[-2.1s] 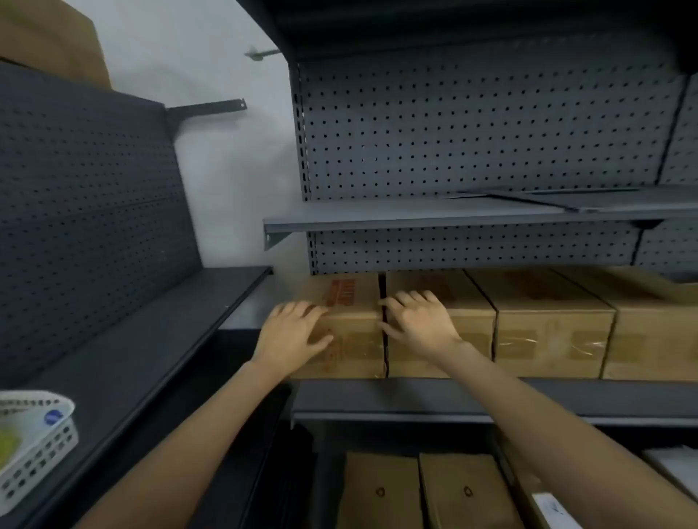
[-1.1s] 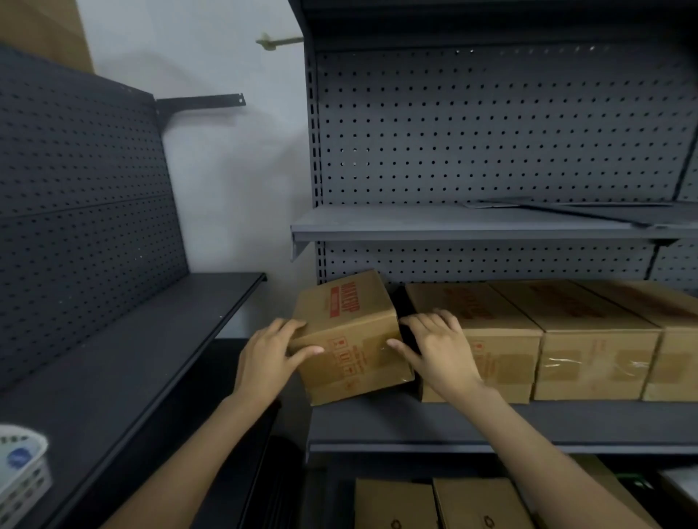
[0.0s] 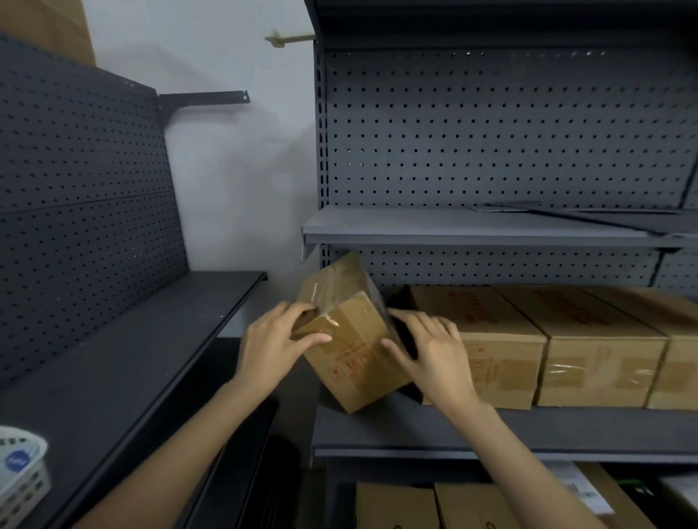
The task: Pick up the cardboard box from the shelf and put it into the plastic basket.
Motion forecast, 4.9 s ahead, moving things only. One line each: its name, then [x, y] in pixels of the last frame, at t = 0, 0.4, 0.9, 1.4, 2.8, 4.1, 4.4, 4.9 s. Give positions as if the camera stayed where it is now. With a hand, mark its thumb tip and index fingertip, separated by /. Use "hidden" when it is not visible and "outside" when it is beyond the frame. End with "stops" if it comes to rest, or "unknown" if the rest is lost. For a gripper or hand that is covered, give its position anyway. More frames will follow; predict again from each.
cardboard box with shipping label and small white tag: [351, 334] [364, 348] [366, 344] [368, 338] outside outside outside outside
left hand: [334, 335]/[316, 306] [325, 363]/[310, 340] [325, 347]/[319, 323] [318, 373]/[299, 335] outside outside outside outside
right hand: [385, 337]/[394, 312] [370, 354]/[373, 328] [395, 373]/[399, 343] [425, 364]/[433, 335] unknown

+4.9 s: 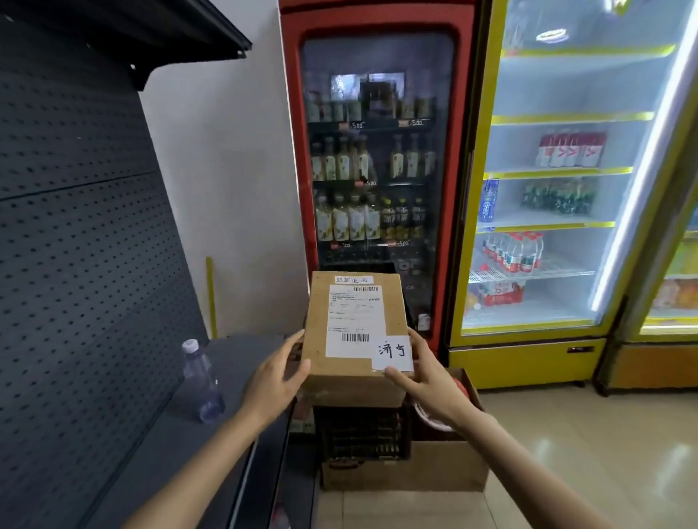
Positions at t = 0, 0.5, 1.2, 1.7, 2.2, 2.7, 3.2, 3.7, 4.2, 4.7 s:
cardboard box with shipping label and small white tag: [356, 337] [352, 280] [344, 301] [343, 318] [343, 321] [344, 323] [342, 328] [342, 328] hidden hidden
left hand: [310, 357]/[304, 329] [330, 285]/[324, 268] [325, 286]/[323, 279] [322, 285]/[323, 282] [320, 287]/[322, 282] [320, 290]/[322, 285] [330, 272]/[324, 270] [281, 296]/[279, 290] [176, 420]/[165, 419] unknown
right hand: [382, 371]/[401, 325] [369, 296]/[374, 265] [355, 295]/[357, 282] [352, 317]/[354, 306] [354, 329]/[356, 317] [362, 311]/[360, 303] [354, 261]/[349, 259] [312, 261]/[306, 261] [195, 355]/[181, 360] unknown

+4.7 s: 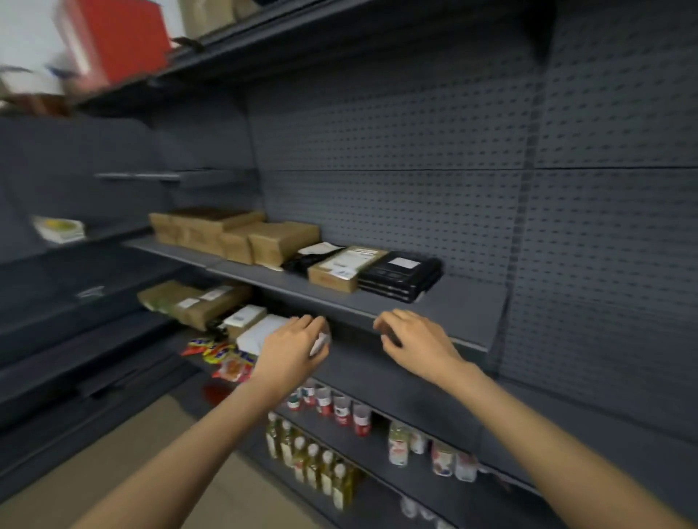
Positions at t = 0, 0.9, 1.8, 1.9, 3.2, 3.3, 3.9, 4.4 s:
cardboard box with lengthwise shipping label: [166, 226] [166, 226] [166, 226] [166, 226] [167, 218] [166, 216] [157, 212] [151, 211]
left hand: [328, 345]/[323, 337] [63, 316]/[56, 314] [44, 263]/[41, 259] [61, 253]/[61, 253] [151, 214]/[162, 212] [148, 213]/[159, 211] [140, 206]/[147, 196] [141, 204]/[151, 199]
right hand: [382, 329]/[374, 320] [105, 282]/[100, 280] [81, 247]/[79, 243] [93, 243]/[90, 239] [165, 214]/[174, 210] [166, 213]/[174, 209] [162, 213]/[168, 208] [157, 220]/[165, 216]

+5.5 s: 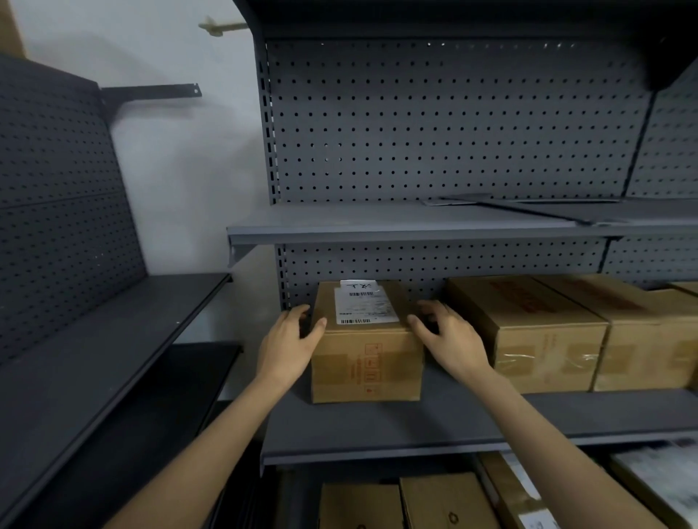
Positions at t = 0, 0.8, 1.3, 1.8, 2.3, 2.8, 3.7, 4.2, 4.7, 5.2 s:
cardboard box with lengthwise shipping label: [366, 340] [368, 328] [330, 344] [323, 338] [306, 339] stops
cardboard box with two separate white labels: [531, 332] [531, 332] [531, 332] [531, 332] [530, 335] [507, 327] [468, 330] [441, 325] [461, 327] [435, 325]
left hand: [323, 316]/[307, 302] [321, 384]/[306, 343] [287, 352]/[281, 333] [358, 337]/[355, 320] [538, 332]/[517, 318] [484, 338]/[462, 326] [483, 314]/[460, 275] [468, 302]/[439, 294] [498, 306]/[463, 296] [455, 307]/[421, 298]
right hand: [411, 317]/[418, 303] [425, 374]/[432, 335] [363, 347]/[374, 318] [422, 334]/[426, 311] [598, 347]/[603, 316] [582, 318]/[577, 301] [554, 315]/[544, 297] [499, 356]/[487, 333] [520, 356]/[511, 320] [498, 359]/[492, 329]

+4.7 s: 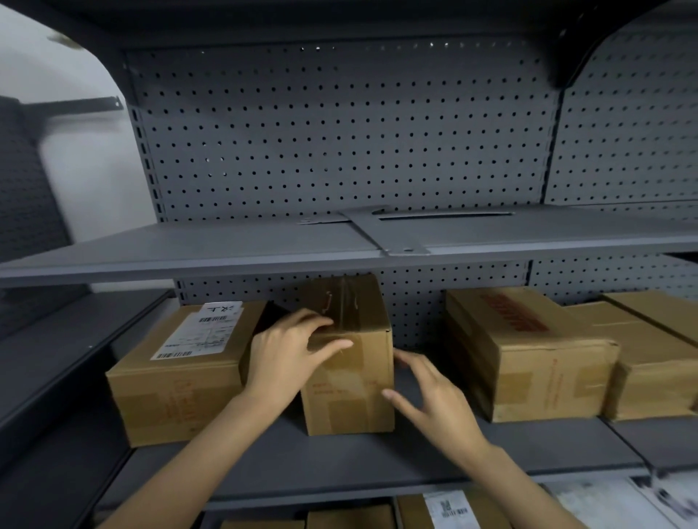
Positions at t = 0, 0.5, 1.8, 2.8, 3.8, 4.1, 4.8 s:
cardboard box with two separate white labels: [346, 354] [322, 352] [354, 353] [308, 365] stops
cardboard box with labels over red print: [531, 352] [531, 352] [531, 352] [531, 352] [512, 344] [497, 346] [434, 348]
left hand: [350, 339]/[331, 324] [307, 340]/[286, 327] [321, 420]/[302, 381] [428, 378]/[418, 344] [505, 380]/[474, 339] [490, 364]/[456, 305] [466, 335]/[457, 314]
right hand: [386, 391]/[389, 348] [373, 392]/[375, 357] [412, 420]/[412, 373] [488, 382]/[499, 338] [560, 350]/[564, 298] [564, 373]/[568, 321] [469, 407]/[477, 350]

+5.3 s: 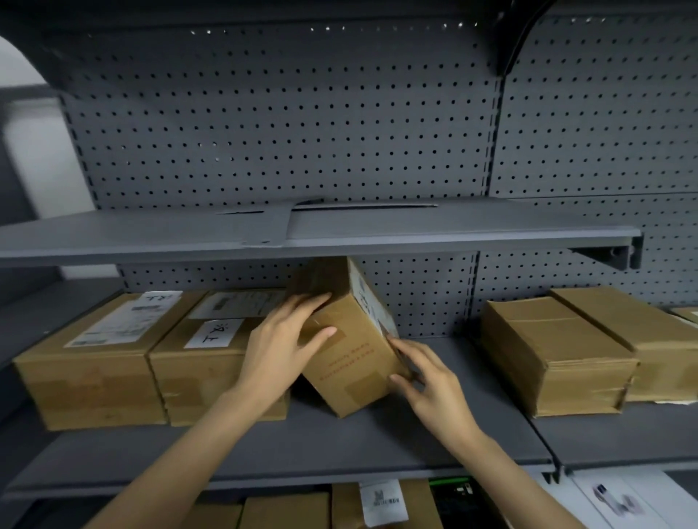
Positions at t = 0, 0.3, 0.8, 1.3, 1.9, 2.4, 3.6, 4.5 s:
cardboard box with labels over red print: [347, 336] [397, 341] [391, 348] [390, 346] [410, 342] [570, 397] hidden hidden
left hand: [335, 328]/[326, 293] [361, 358]/[342, 317] [357, 378]/[340, 333] [346, 388]/[327, 335] [333, 391]/[332, 356] [445, 414]/[458, 389] outside outside
right hand: [391, 377]/[387, 338] [446, 360]/[437, 334] [428, 384]/[434, 331] [423, 391]/[436, 334] [441, 394]/[466, 332] [680, 505]/outside unknown

